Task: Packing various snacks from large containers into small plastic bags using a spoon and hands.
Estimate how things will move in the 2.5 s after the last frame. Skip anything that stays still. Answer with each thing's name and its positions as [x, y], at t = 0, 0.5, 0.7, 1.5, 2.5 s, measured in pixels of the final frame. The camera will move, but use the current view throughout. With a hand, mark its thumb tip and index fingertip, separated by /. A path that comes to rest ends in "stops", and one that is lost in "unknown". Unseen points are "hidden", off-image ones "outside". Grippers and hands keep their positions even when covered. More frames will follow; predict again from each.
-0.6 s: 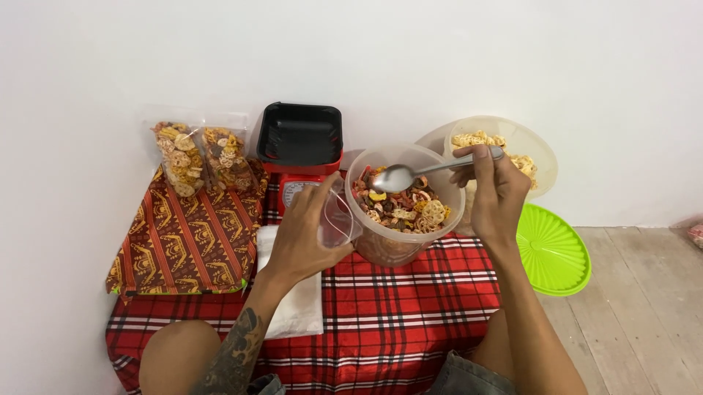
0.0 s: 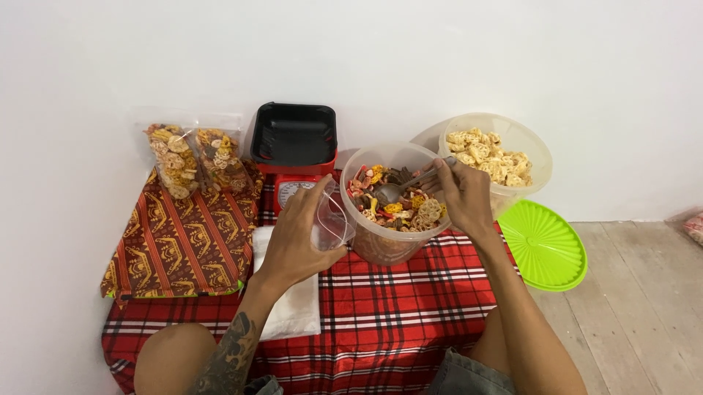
small clear zip bag: [332, 221] [333, 221] [333, 222] [337, 221] [350, 231]
left hand: [340, 252]/[329, 175] [341, 254]/[330, 177] [341, 254]/[330, 177] [347, 250]/[327, 178] [364, 257]/[349, 184]
right hand: [436, 163]/[430, 182] [428, 165]/[415, 175] [436, 165]/[422, 173] [446, 155]/[430, 163] [357, 227]/[347, 230]

